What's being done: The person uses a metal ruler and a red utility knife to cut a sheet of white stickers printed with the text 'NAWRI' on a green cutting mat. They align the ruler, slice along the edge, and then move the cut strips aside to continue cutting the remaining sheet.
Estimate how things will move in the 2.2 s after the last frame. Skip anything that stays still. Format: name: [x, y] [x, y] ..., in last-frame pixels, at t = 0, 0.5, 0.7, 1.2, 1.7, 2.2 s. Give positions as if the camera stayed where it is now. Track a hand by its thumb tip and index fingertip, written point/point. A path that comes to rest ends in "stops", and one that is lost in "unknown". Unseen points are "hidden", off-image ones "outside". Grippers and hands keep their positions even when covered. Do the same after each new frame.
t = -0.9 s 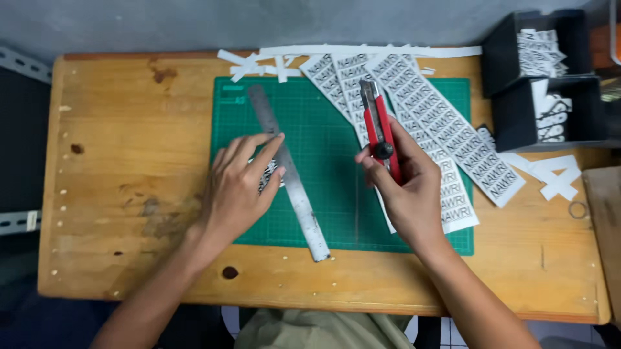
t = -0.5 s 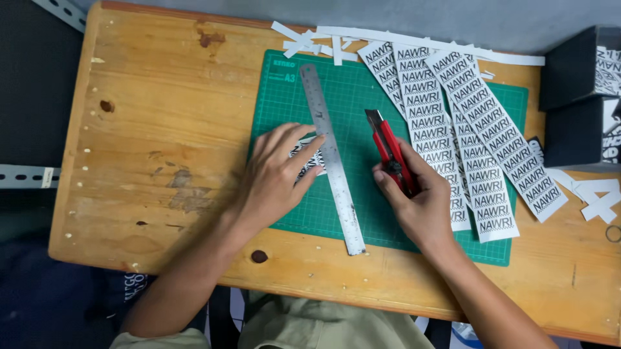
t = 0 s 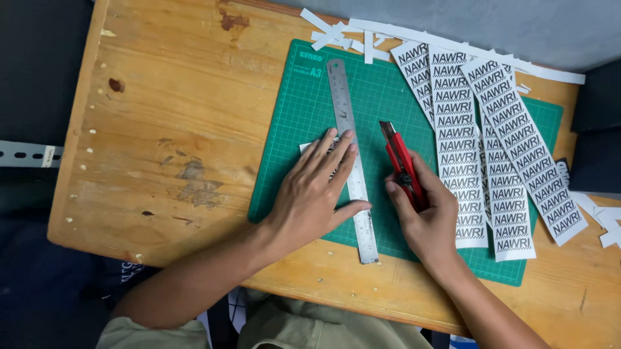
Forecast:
metal ruler: [352, 162] [352, 161] [353, 161] [340, 158] [336, 155] [332, 153]
left hand: [373, 204]/[355, 150] [366, 204]/[353, 137] [373, 209]/[352, 137] [361, 202]/[348, 135] [353, 198]/[340, 133] [351, 197]/[337, 132]

